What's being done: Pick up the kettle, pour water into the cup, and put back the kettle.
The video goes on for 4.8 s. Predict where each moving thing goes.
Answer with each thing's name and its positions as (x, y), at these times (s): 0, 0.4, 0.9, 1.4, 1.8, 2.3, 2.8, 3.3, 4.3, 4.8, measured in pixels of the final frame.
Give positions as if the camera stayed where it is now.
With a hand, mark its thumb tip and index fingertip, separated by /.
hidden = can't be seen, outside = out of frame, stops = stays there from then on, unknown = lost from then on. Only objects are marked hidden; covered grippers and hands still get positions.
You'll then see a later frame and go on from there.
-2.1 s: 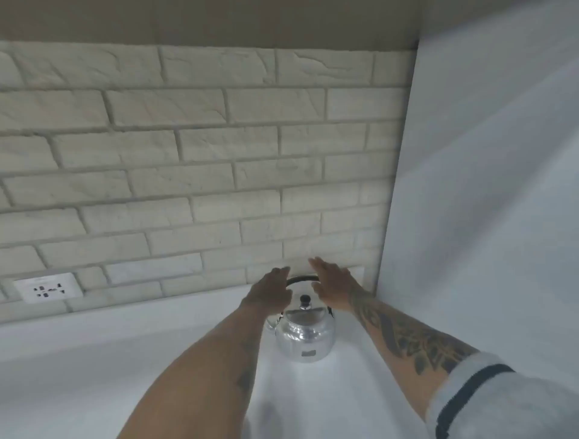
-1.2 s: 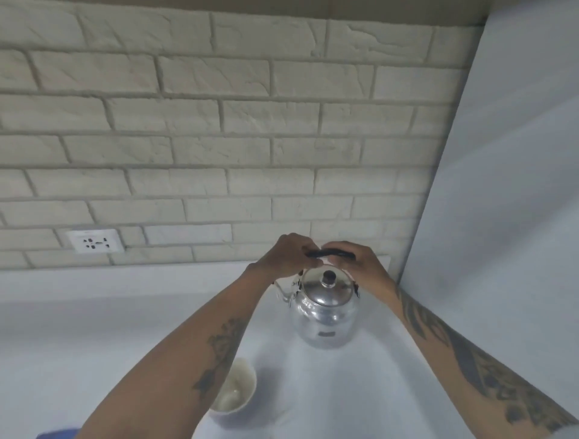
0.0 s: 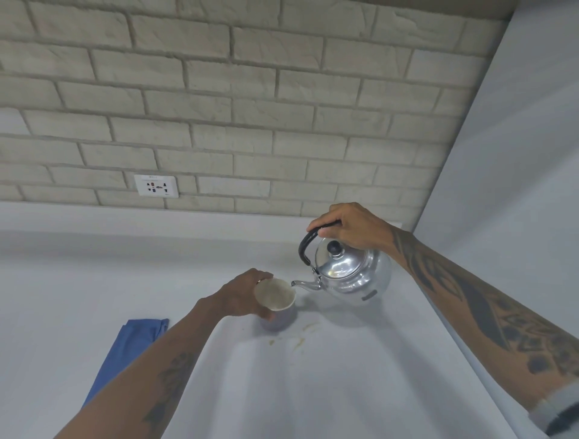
silver kettle with black handle: (350, 270) (352, 268) (354, 263) (354, 258) (355, 255) (356, 250) (355, 245) (350, 263) (365, 245) (368, 250)
left hand: (274, 318)/(272, 276) (275, 318)/(271, 276) (275, 318)/(271, 277) (274, 318)/(271, 278) (274, 318)/(271, 278) (272, 318)/(271, 278) (272, 318)/(271, 277) (273, 318)/(272, 279) (364, 198)/(359, 194) (370, 212)/(366, 209)
right hand: (318, 230)/(308, 228) (314, 227)/(303, 226) (313, 224)/(302, 224) (313, 223)/(301, 224) (313, 221)/(301, 223) (311, 218)/(300, 220) (308, 216)/(298, 218) (324, 221)/(313, 218) (372, 191)/(370, 191) (378, 208)/(375, 207)

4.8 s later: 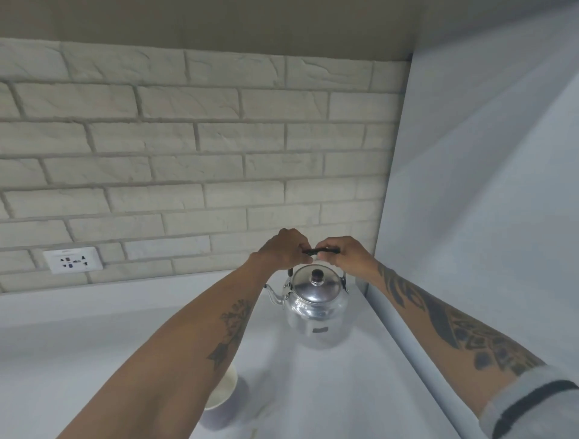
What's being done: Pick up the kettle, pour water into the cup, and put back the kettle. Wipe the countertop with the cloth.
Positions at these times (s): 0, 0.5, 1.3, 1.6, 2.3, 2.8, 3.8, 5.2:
left hand: (311, 261)/(307, 257) (309, 269)/(306, 270) (297, 269)/(299, 253) (267, 264)/(265, 241) (88, 383)/(95, 345) outside outside outside
right hand: (319, 256)/(316, 254) (318, 267)/(313, 265) (314, 260)/(313, 250) (295, 248)/(297, 230) (133, 337)/(142, 309) outside outside outside

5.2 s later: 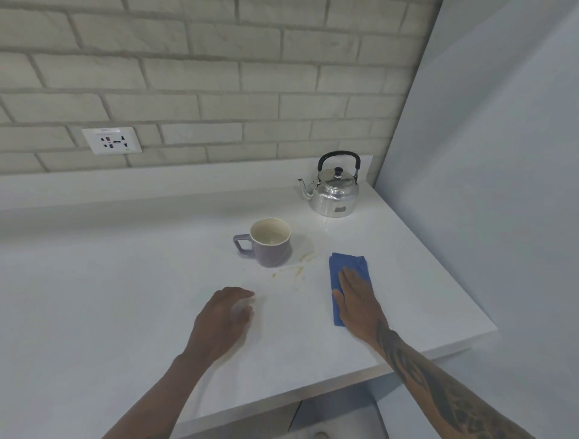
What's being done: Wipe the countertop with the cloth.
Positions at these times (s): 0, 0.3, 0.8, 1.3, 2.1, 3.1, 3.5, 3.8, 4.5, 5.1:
folded blue cloth: (350, 289) (338, 269) (323, 325) (295, 305) (269, 302) (327, 282) (336, 288) (340, 285) (338, 287) (323, 266)
left hand: (248, 309)/(252, 296) (236, 315)/(237, 294) (237, 314)/(235, 293) (237, 315)/(235, 293) (238, 312)/(222, 286) (238, 312)/(223, 287) (267, 301)/(254, 277) (332, 279)/(315, 275) (340, 294)/(313, 286) (326, 295)/(316, 296)
right hand: (336, 288)/(345, 283) (325, 267)/(337, 253) (324, 334)/(317, 302) (286, 307)/(290, 285) (263, 302)/(261, 286) (322, 285)/(317, 260) (320, 263)/(316, 248) (324, 251)/(316, 234) (322, 260)/(321, 257) (317, 238)/(312, 232)

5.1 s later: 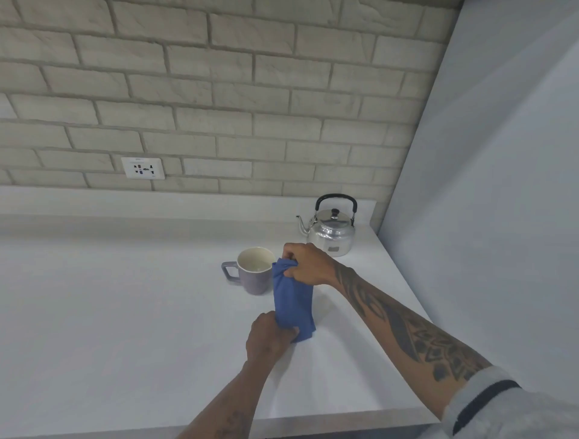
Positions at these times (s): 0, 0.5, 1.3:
folded blue cloth: (293, 300) (185, 297) (169, 319)
left hand: (294, 330)/(284, 329) (188, 332)/(172, 329) (154, 348)/(123, 338)
right hand: (291, 271)/(288, 265) (183, 263)/(182, 260) (178, 285)/(175, 278)

